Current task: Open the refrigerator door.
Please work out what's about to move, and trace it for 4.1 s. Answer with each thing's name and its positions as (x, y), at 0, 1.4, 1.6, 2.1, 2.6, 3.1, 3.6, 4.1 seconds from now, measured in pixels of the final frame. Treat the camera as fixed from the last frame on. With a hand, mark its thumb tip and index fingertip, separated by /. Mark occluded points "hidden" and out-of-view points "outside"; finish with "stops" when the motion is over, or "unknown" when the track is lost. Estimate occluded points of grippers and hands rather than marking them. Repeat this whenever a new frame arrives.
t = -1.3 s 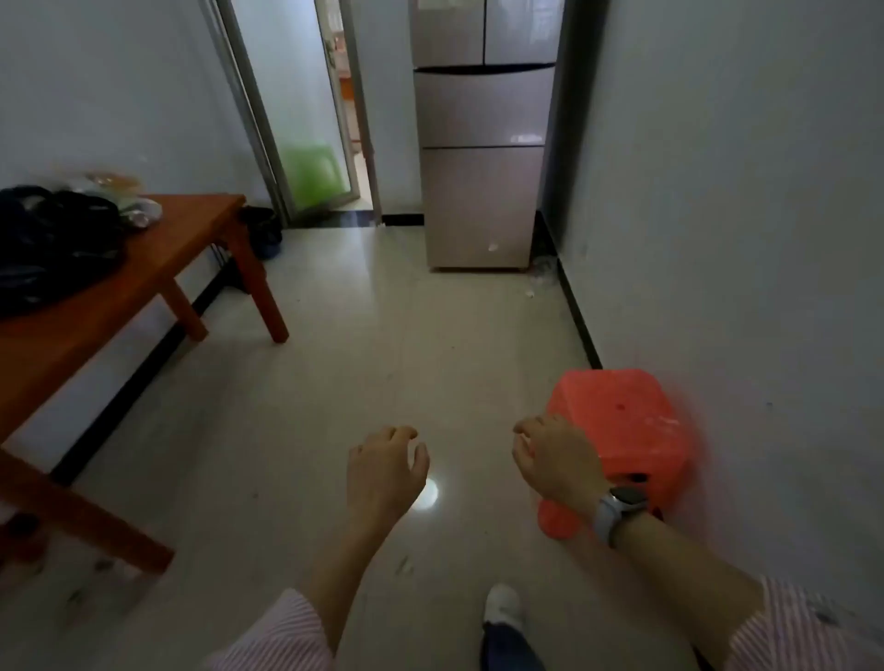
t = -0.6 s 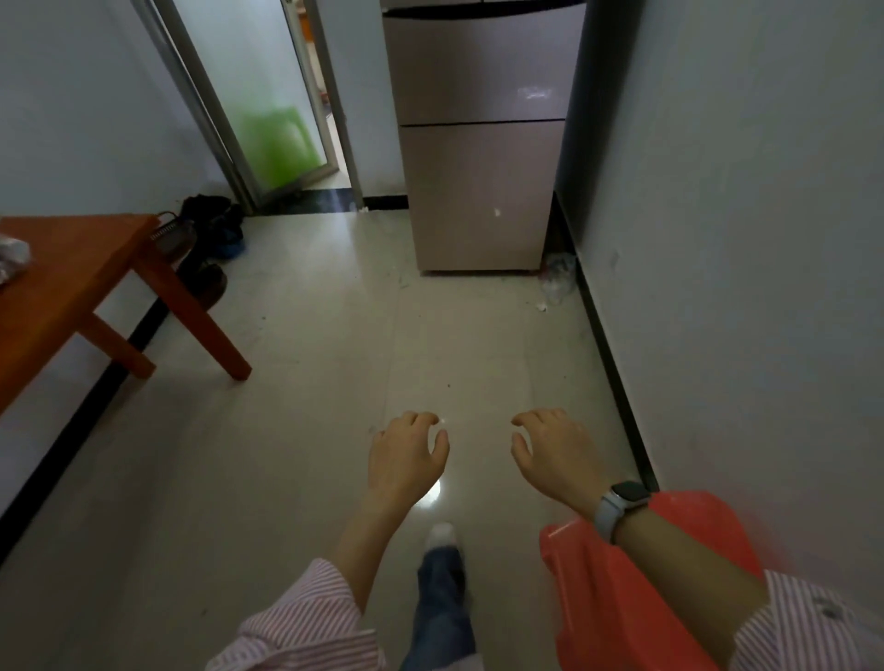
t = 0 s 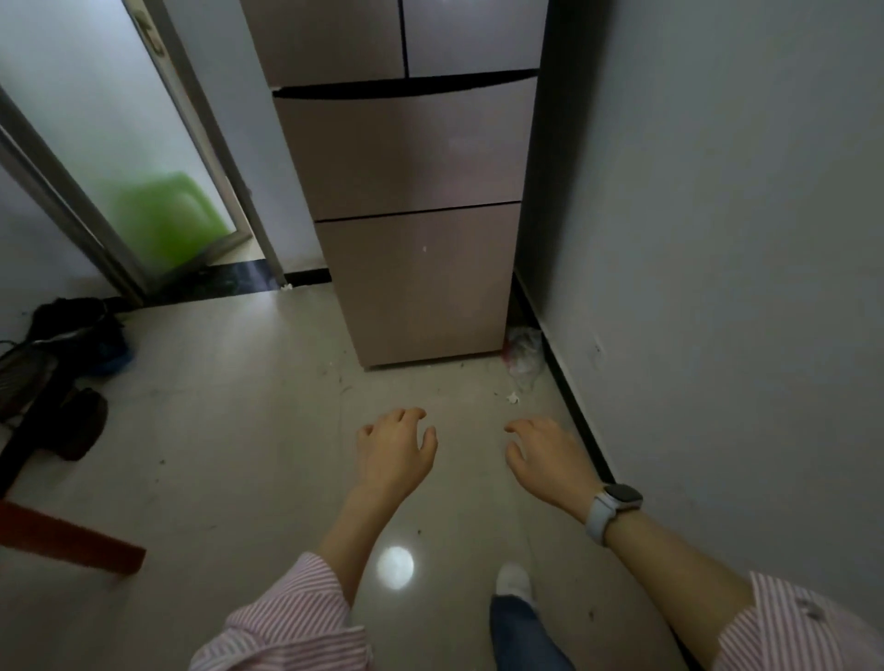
refrigerator door with two overlapping papers: (329, 39) outside outside outside outside outside outside outside
left hand: (429, 425)/(421, 408) (398, 61)/(387, 79) (398, 63)/(387, 75) (393, 68)/(388, 78) (376, 79)/(376, 89) (345, 65)/(311, 46) (329, 61)/(300, 24) (266, 71)/(217, 25)
right hand: (510, 438)/(505, 421) (428, 77)/(430, 24) (428, 79)/(428, 22) (451, 78)/(430, 35) (407, 54)/(409, 23) (390, 59)/(386, 37) (347, 63)/(340, 28) (303, 78)/(279, 32)

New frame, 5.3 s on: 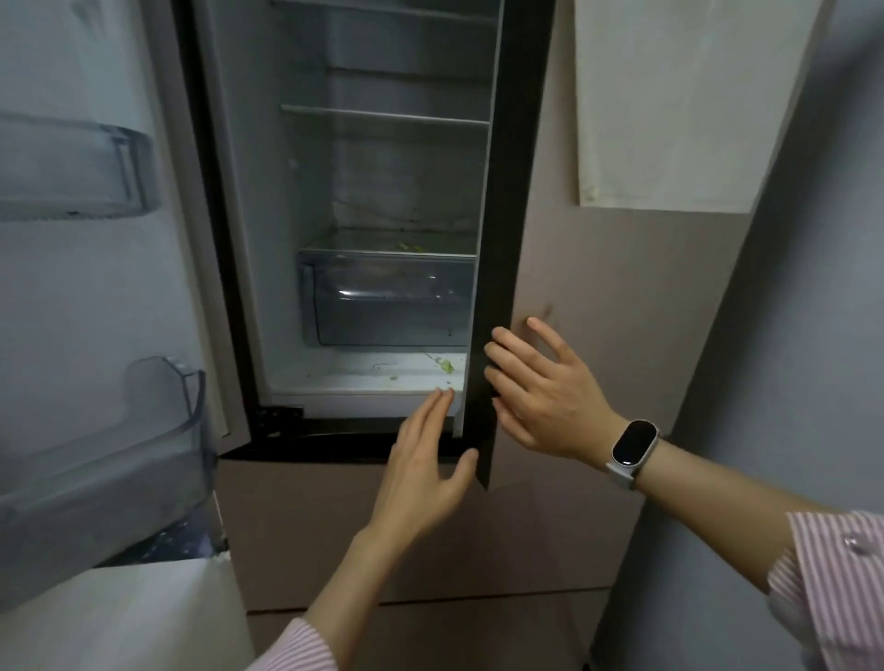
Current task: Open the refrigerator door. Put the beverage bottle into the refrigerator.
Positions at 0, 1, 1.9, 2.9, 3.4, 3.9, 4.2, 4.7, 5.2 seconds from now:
refrigerator door with one paper sheet: (635, 228) outside hidden hidden hidden hidden hidden hidden hidden
left hand: (477, 446)/(454, 380) outside unknown
right hand: (498, 392)/(498, 365) outside unknown

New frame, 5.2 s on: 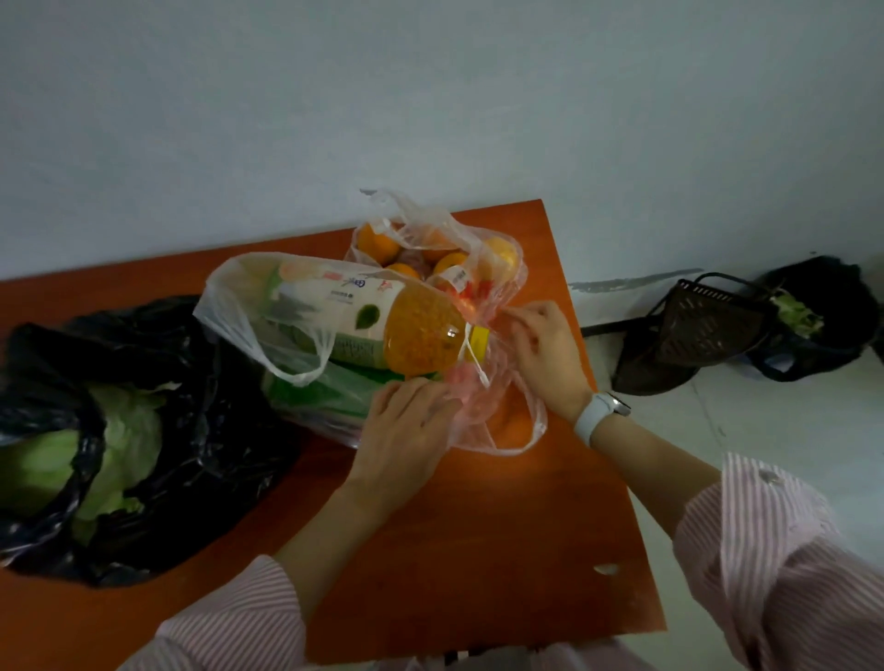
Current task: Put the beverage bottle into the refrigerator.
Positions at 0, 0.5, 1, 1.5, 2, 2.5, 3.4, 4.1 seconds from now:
large orange juice bottle: (362, 318) (372, 320) (318, 251) outside hidden hidden hidden hidden
translucent plastic bag of drinks: (370, 360) (358, 342) (358, 342) (358, 342) (358, 342) hidden hidden hidden
left hand: (441, 420)/(454, 397) (437, 362)/(421, 297) (355, 273)/(314, 185) outside unknown
right hand: (511, 324)/(502, 311) (480, 329)/(498, 348) (328, 131)/(308, 167) unknown

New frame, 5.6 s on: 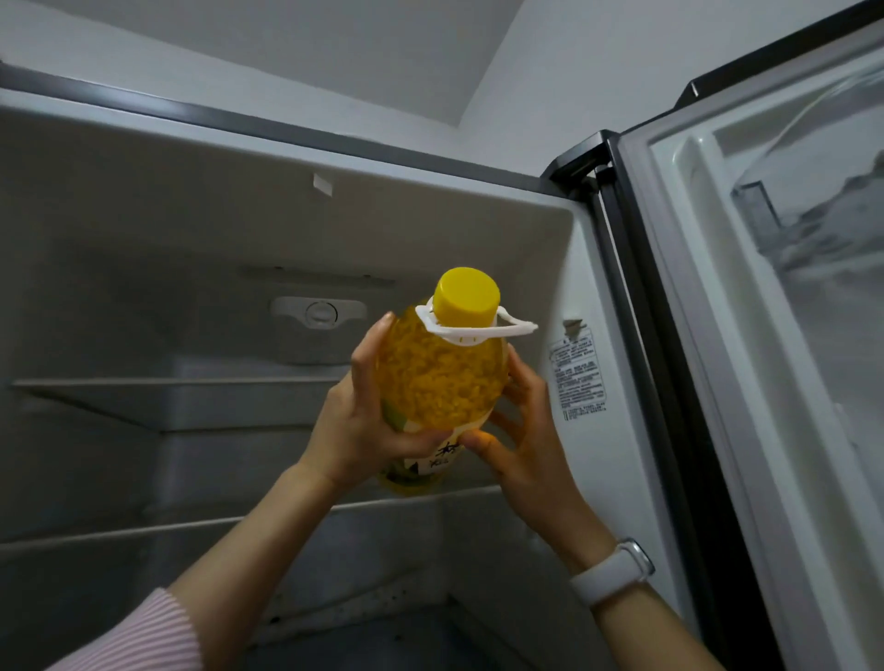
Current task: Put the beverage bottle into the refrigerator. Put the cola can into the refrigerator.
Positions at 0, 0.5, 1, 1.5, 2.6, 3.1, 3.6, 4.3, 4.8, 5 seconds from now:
large orange juice bottle: (439, 387) (431, 421) (438, 444) (423, 451) (411, 449) (411, 449) hidden hidden hidden hidden
left hand: (455, 426)/(395, 312) (422, 469)/(392, 360) (418, 476)/(413, 400) (378, 495)/(361, 466) (364, 563)/(348, 507) unknown
right hand: (456, 430)/(493, 350) (523, 357)/(451, 414) (461, 425)/(480, 396) (444, 478)/(447, 433) (452, 551)/(454, 499) unknown

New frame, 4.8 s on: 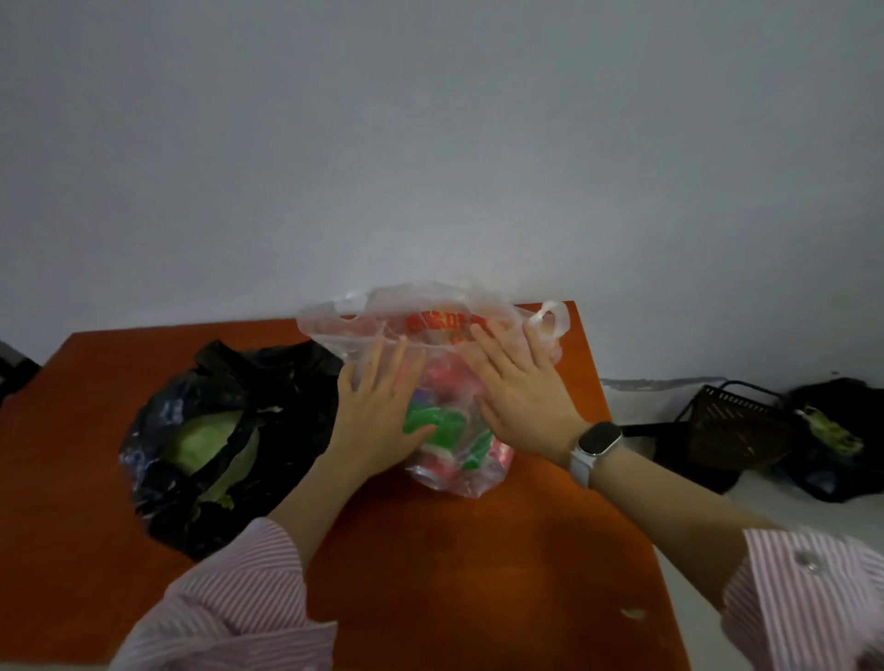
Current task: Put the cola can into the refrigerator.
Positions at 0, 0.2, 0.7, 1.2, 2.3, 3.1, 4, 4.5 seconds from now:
translucent plastic bag of drinks: (439, 387) (441, 386) (451, 412) (450, 440) (452, 420) (437, 420) stops
red cola can: hidden (454, 382) (454, 382) (454, 382) (454, 382) (472, 376) (458, 393) (447, 366)
red cola can: hidden hidden (499, 415) (499, 415) (499, 415) (499, 415) (484, 432) (488, 436)
left hand: (432, 429)/(413, 358) (404, 443)/(409, 388) (407, 494)/(421, 489) (440, 549)/(444, 537) (488, 374)/(485, 378) (479, 388)/(481, 379) (456, 423)/(477, 395) (447, 398)/(452, 366)
right hand: (482, 395)/(473, 353) (501, 409)/(483, 361) (502, 482)/(507, 478) (526, 514)/(512, 491) (535, 411)/(537, 409) (522, 429)/(518, 409) (481, 419)/(497, 410) (481, 445)/(503, 433)

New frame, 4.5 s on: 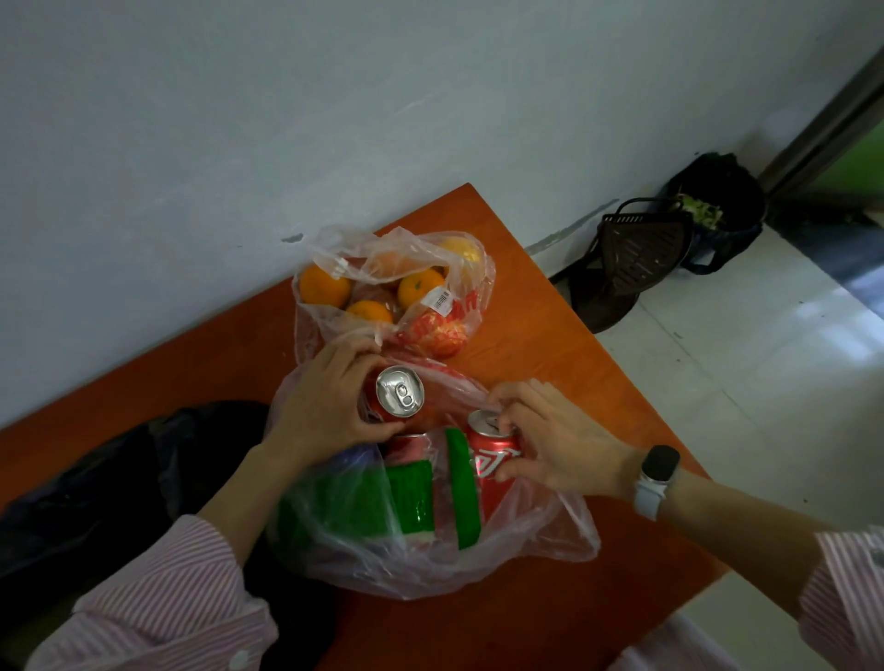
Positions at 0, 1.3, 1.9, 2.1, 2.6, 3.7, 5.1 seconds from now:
red cola can: (392, 396) outside hidden hidden hidden hidden hidden
red cola can: (493, 454) outside hidden hidden hidden hidden hidden
left hand: (407, 425)/(384, 365) outside unknown
right hand: (490, 471)/(504, 434) outside unknown

